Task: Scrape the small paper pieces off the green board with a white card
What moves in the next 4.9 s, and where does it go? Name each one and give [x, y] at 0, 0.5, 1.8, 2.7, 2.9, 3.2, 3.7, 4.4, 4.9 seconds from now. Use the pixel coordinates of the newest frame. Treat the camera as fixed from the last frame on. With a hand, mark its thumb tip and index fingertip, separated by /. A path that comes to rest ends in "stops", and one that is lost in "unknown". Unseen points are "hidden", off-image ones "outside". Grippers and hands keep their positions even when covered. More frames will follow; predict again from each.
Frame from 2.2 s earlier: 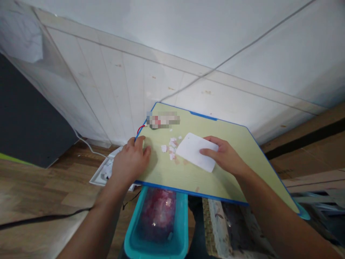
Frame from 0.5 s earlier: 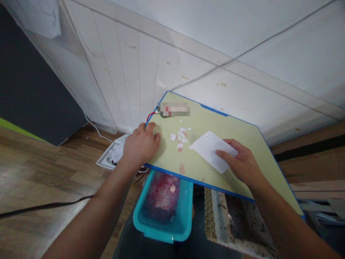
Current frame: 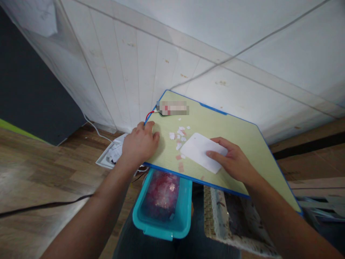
white card: [203, 153] [237, 181] [205, 173] [222, 158] [210, 148] [222, 148] [219, 148] [205, 142] [193, 138]
white paper scraps: [180, 137] [181, 138] [181, 138] [181, 138] [180, 137] [180, 136] [180, 136] [180, 136] [170, 143]
right hand: [208, 154]/[206, 148] [240, 180]/[238, 172] [210, 172]/[207, 165] [224, 157]/[224, 152] [216, 150]/[216, 145] [223, 147]/[222, 143] [223, 146]/[221, 143] unknown

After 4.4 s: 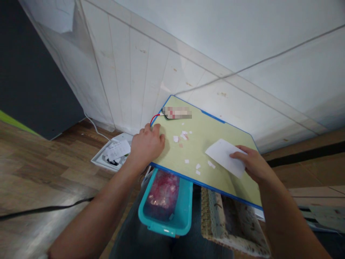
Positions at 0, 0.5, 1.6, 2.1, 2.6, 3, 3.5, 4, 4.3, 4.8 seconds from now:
white card: [206, 147] [196, 142] [197, 148] [206, 147] [202, 150] [207, 152] [211, 154] [218, 155] [227, 158] [235, 176]
white paper scraps: [183, 140] [174, 145] [177, 145] [183, 142] [182, 144] [183, 145] stops
pink paper scraps: [183, 140] hidden [176, 150] [185, 144] [181, 147] [185, 149] [192, 143] stops

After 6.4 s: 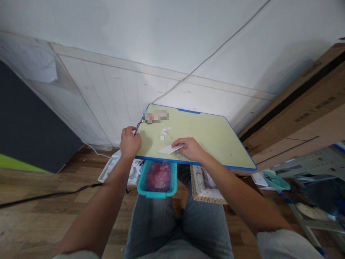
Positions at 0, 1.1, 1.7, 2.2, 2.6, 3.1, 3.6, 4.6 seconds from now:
white card: [171, 149] [222, 167] [240, 148] [200, 142] [205, 139] [228, 144] [201, 144] [192, 145]
left hand: [136, 134]/[137, 130] [139, 134]/[139, 132] [139, 134]/[139, 131] [139, 134]/[139, 132] [140, 135]/[139, 132] [140, 135]/[139, 132] [142, 118]/[139, 115] [141, 119]/[139, 115]
right hand: [183, 150]/[173, 148] [237, 172]/[227, 168] [243, 151]/[241, 147] [202, 143]/[201, 143] [208, 140]/[209, 137] [230, 147]/[231, 141] [208, 145]/[203, 142] [198, 144]/[196, 142]

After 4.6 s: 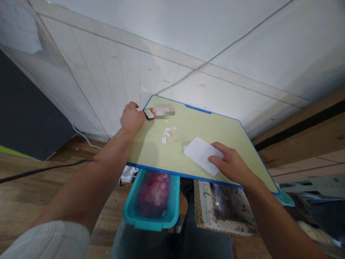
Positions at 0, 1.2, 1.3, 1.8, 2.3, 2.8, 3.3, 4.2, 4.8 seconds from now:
white card: [203, 155] [193, 152] [194, 145] [187, 165] [177, 148] [185, 156] [214, 168] [254, 187] [239, 173]
pink paper scraps: [176, 141] [176, 141] [176, 141] [166, 169] [169, 148] [171, 134] stops
right hand: [212, 157]/[208, 153] [200, 155]/[198, 151] [200, 148]/[198, 144] [197, 168]/[194, 165] [187, 149]/[184, 147] [194, 157]/[190, 155] [223, 173]/[218, 168] [262, 190]/[255, 184] [246, 169]/[240, 171]

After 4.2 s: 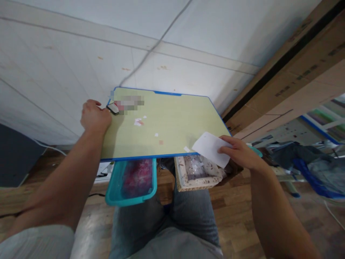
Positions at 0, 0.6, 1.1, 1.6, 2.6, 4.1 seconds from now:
white card: [212, 149] [200, 141] [171, 144] [173, 133] [211, 145] [151, 127]
white paper scraps: [140, 122] [140, 122] [140, 122] [140, 122] [140, 122] [126, 137]
pink paper scraps: [142, 123] [142, 123] [142, 123] [142, 123] [142, 123] [136, 140]
right hand: [217, 149]/[213, 146] [204, 137]/[202, 139] [175, 144]/[174, 143] [176, 131]/[176, 130] [215, 144]/[213, 141] [156, 124]/[155, 124]

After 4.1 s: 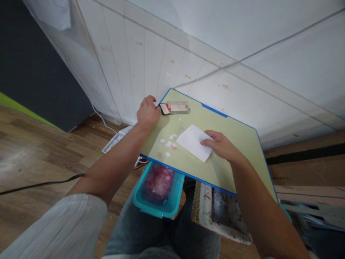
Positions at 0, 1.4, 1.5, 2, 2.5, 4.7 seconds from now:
white card: [195, 142] [198, 157] [195, 162] [178, 158] [180, 152] [245, 176]
pink paper scraps: [174, 147] [168, 159] [168, 159] hidden hidden hidden
right hand: [201, 143]/[199, 141] [205, 158]/[202, 156] [203, 162]/[201, 162] [187, 159]/[185, 158] [189, 152]/[187, 152] [252, 178]/[250, 177]

